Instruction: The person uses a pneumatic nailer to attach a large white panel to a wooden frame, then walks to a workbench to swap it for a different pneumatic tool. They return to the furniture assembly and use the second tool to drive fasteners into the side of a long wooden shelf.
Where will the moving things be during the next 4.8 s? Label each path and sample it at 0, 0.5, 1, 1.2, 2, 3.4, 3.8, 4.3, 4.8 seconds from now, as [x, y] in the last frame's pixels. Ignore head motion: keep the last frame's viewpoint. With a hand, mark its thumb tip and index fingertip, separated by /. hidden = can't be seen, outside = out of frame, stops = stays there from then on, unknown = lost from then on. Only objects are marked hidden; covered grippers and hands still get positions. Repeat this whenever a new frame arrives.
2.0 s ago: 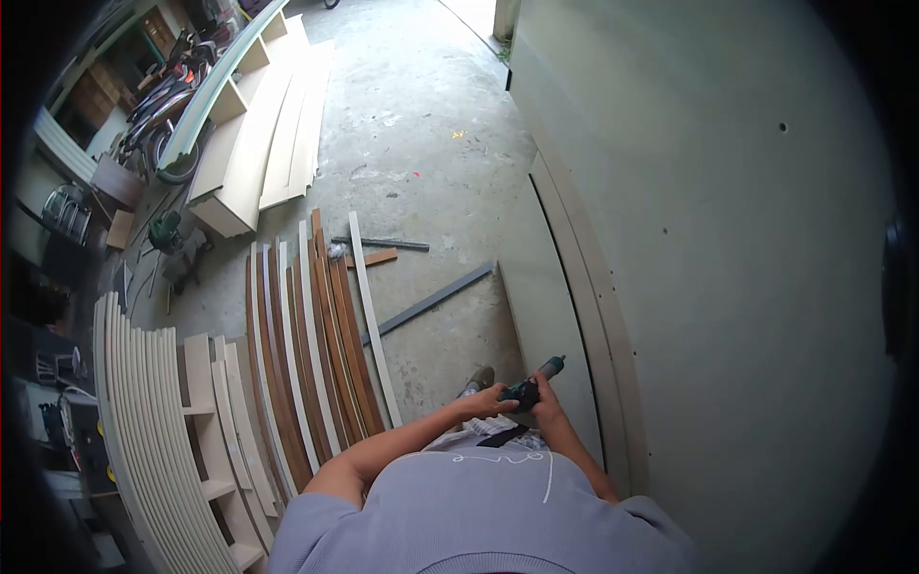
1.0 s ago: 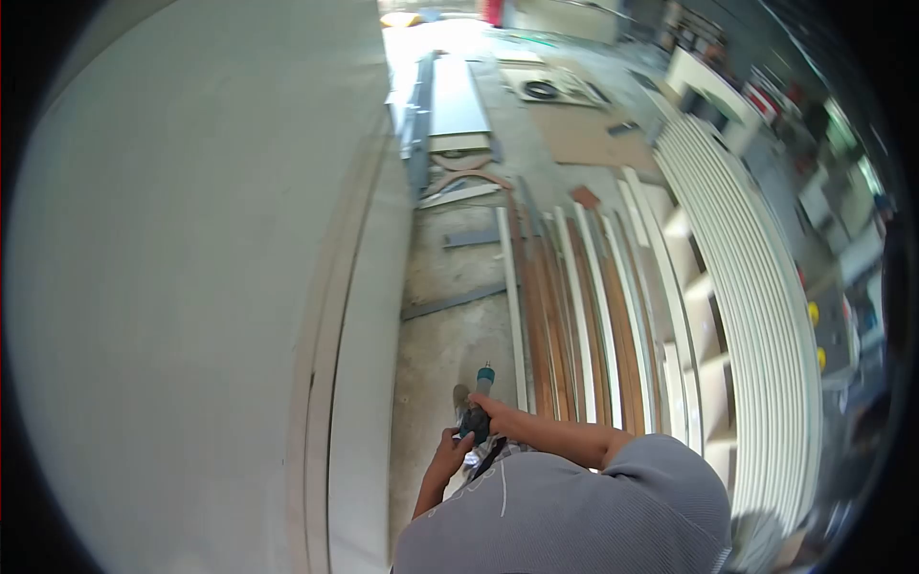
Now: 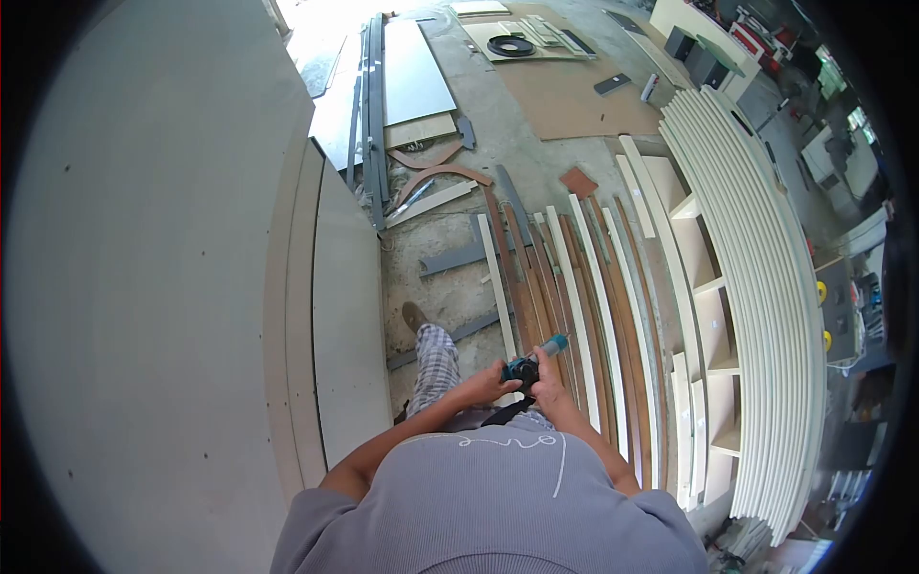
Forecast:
teal pneumatic nailer: [530, 364] [470, 212] [464, 143] [465, 114] [549, 68] [685, 46] [691, 45] [711, 49] [728, 65]
left hand: [519, 383]/[504, 369] [450, 203]/[444, 204] [444, 135]/[443, 133] [448, 111]/[448, 110] [538, 53]/[536, 60] [682, 35]/[684, 38] [688, 36]/[691, 39] [706, 40]/[710, 45] [727, 56]/[728, 63]
right hand: [535, 348]/[528, 354] [486, 211]/[478, 220] [481, 145]/[474, 152] [483, 111]/[477, 117] [557, 73]/[552, 76] [689, 56]/[683, 53] [695, 54]/[689, 50] [714, 57]/[709, 53] [730, 71]/[726, 69]

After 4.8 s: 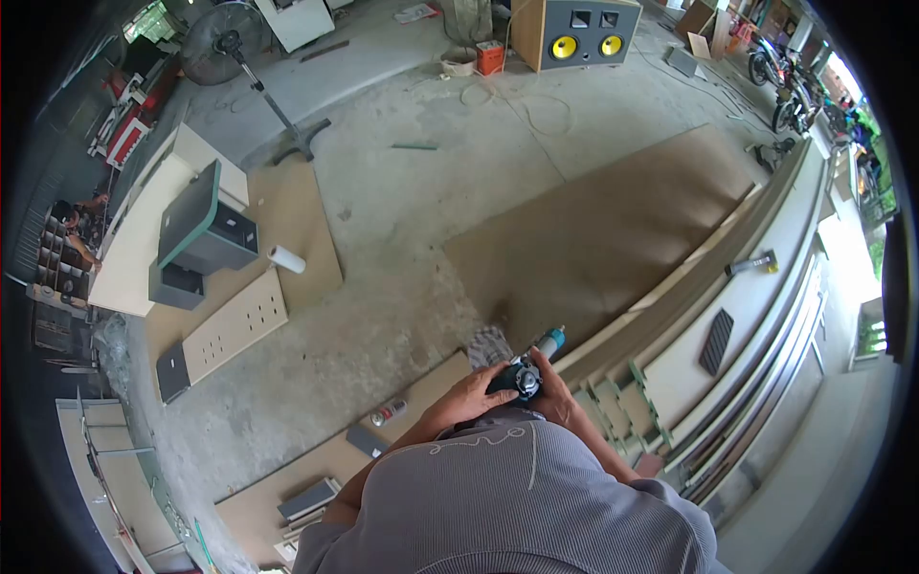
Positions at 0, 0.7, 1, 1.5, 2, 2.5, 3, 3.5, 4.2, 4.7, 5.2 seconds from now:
teal pneumatic nailer: [527, 369] [569, 165] [614, 158] [694, 131] [755, 157] [785, 174] [799, 161] [798, 144] [800, 129] [808, 131] [810, 123]
left hand: [516, 393]/[507, 363] [554, 177]/[550, 164] [605, 153]/[602, 156] [684, 113]/[687, 124] [746, 145]/[750, 150] [782, 164]/[786, 169] [793, 146]/[797, 154] [792, 133]/[797, 136] [795, 120]/[797, 124] [806, 122]/[806, 125] [812, 120]/[808, 124]
right hand: [534, 350]/[514, 362] [573, 156]/[555, 168] [618, 156]/[605, 166] [701, 134]/[691, 141] [761, 160]/[753, 162] [788, 186]/[784, 180] [802, 173]/[798, 169] [801, 153]/[798, 149] [804, 137]/[801, 135] [810, 140]/[807, 135] [813, 122]/[809, 123]

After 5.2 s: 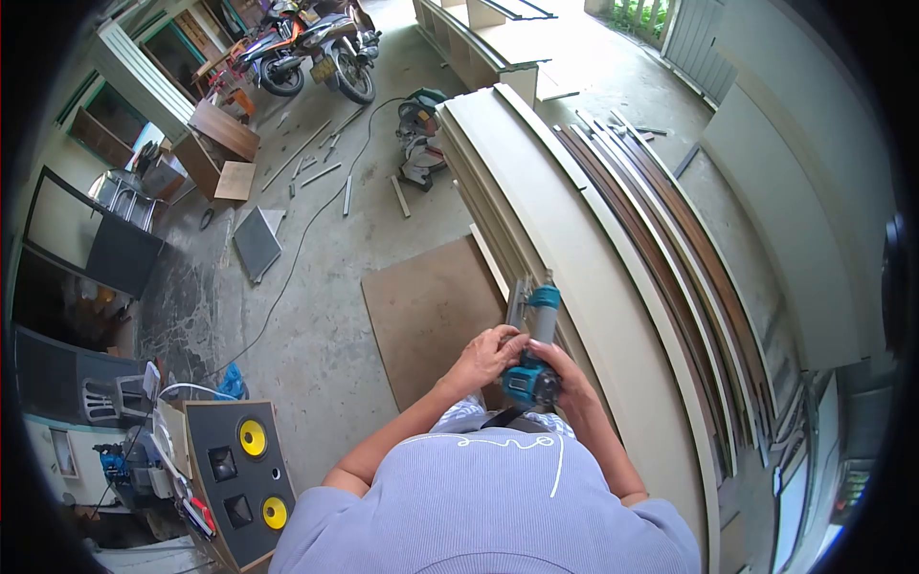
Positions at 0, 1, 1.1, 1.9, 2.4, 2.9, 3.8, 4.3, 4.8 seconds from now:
teal pneumatic nailer: [533, 349] [440, 131] [443, 130] [531, 138] [594, 220] [653, 344] [624, 344] [637, 340] [652, 357]
left hand: [525, 338]/[516, 332] [438, 139]/[438, 137] [440, 142]/[440, 135] [523, 151]/[536, 133] [578, 235]/[595, 213] [638, 376]/[656, 345] [587, 383]/[614, 362] [598, 351]/[636, 349] [612, 288]/[641, 349]
right hand: [536, 343]/[524, 340] [447, 125]/[440, 132] [450, 123]/[442, 130] [552, 145]/[541, 135] [610, 229]/[600, 213] [669, 359]/[664, 341] [621, 388]/[611, 372] [639, 363]/[635, 341] [612, 319]/[637, 363]

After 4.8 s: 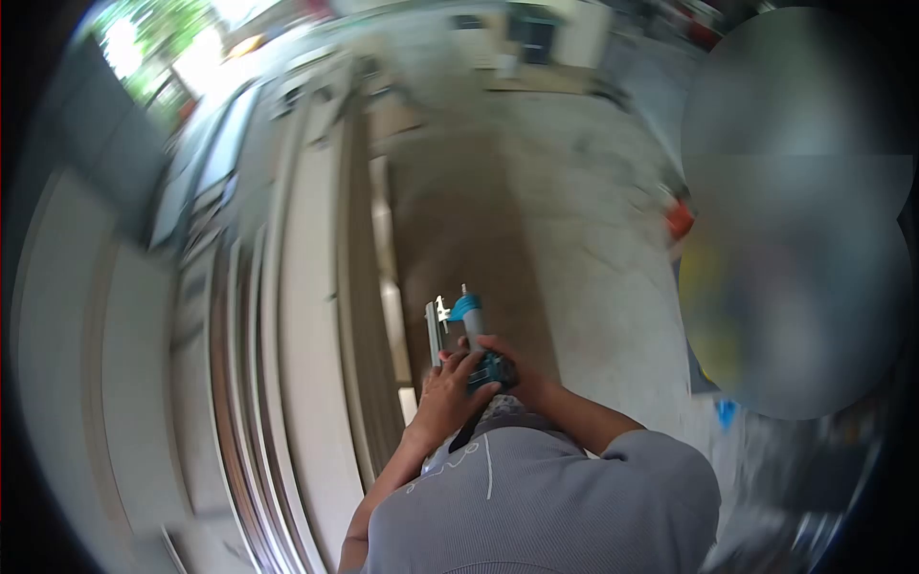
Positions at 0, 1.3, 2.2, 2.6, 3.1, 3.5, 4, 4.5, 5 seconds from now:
teal pneumatic nailer: [474, 349] [784, 286] [774, 272] [786, 292] [793, 303] [787, 308] [785, 308] [796, 277] [796, 277]
left hand: [495, 390]/[479, 355] [717, 330]/[718, 318] [678, 249]/[675, 248] [644, 258]/[637, 258] [704, 266]/[697, 270] [649, 292]/[641, 296] [687, 274]/[681, 278] [670, 291]/[664, 293] [680, 290]/[672, 296]
right hand: [494, 375]/[479, 349] [731, 326]/[719, 325] [736, 314]/[736, 321] [749, 328]/[752, 339] [767, 353]/[771, 348] [767, 355]/[771, 351] [765, 358]/[771, 351] [770, 313]/[770, 313] [750, 281]/[752, 269]

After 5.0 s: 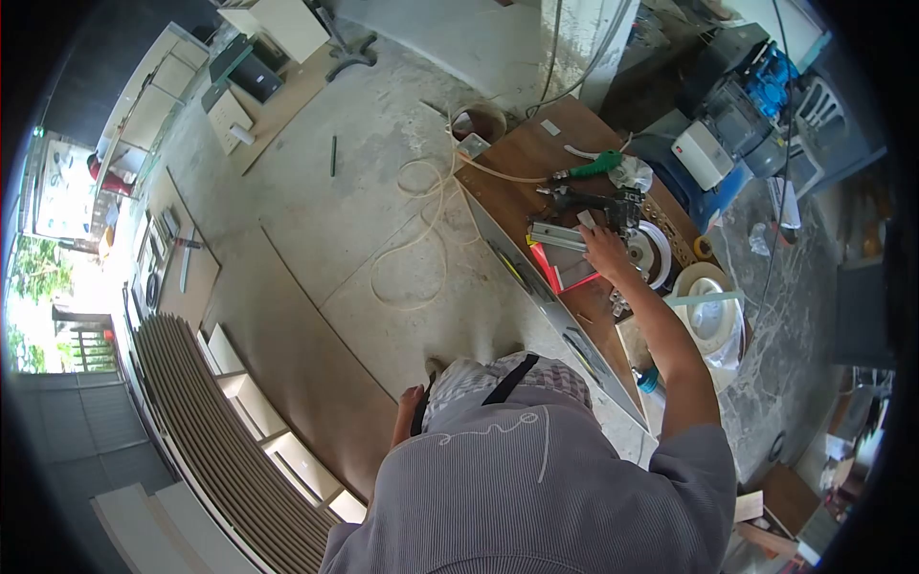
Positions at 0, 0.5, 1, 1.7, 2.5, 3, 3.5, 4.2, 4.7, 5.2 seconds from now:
black pneumatic nailer with silver magazine: [583, 220] [583, 219] [584, 221] [441, 313] [262, 474] [299, 526] [296, 537] outside hidden hidden
left hand: [424, 386]/[422, 394] [423, 394]/[422, 400] [429, 413]/[426, 420] [376, 353]/[398, 340] [269, 483]/[301, 472] [316, 540]/[335, 515] [320, 559]/[335, 537] outside unknown
right hand: [586, 257]/[582, 227] [588, 213]/[584, 186] [599, 201]/[597, 182] [465, 297]/[472, 277] [259, 439]/[267, 432] [275, 493]/[288, 502] [262, 508]/[283, 537] [226, 571]/outside unknown

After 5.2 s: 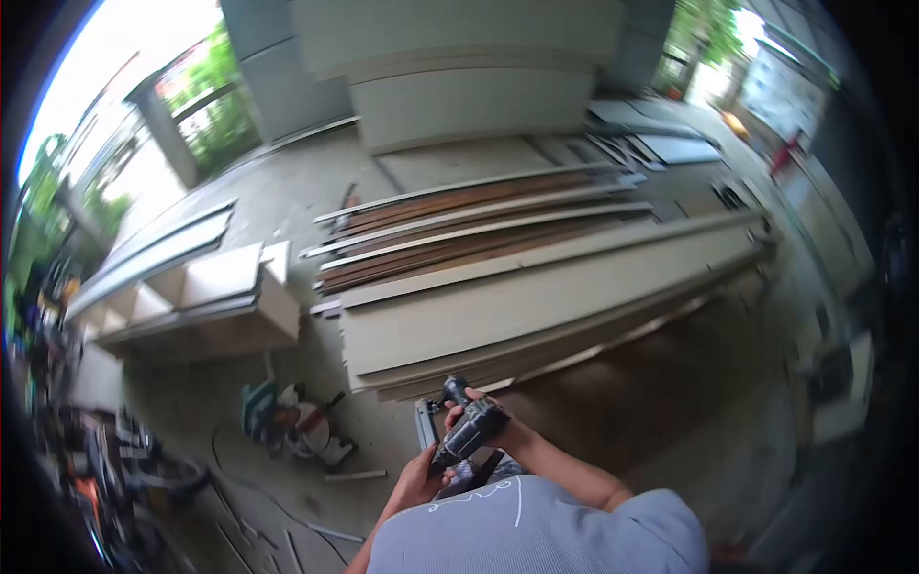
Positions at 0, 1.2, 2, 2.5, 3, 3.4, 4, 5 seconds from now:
black pneumatic nailer with silver magazine: [461, 423] outside hidden [815, 518] [807, 410] [773, 356] [658, 304] hidden
left hand: [434, 445]/[451, 453] outside unknown
right hand: [470, 389]/[449, 404] outside unknown

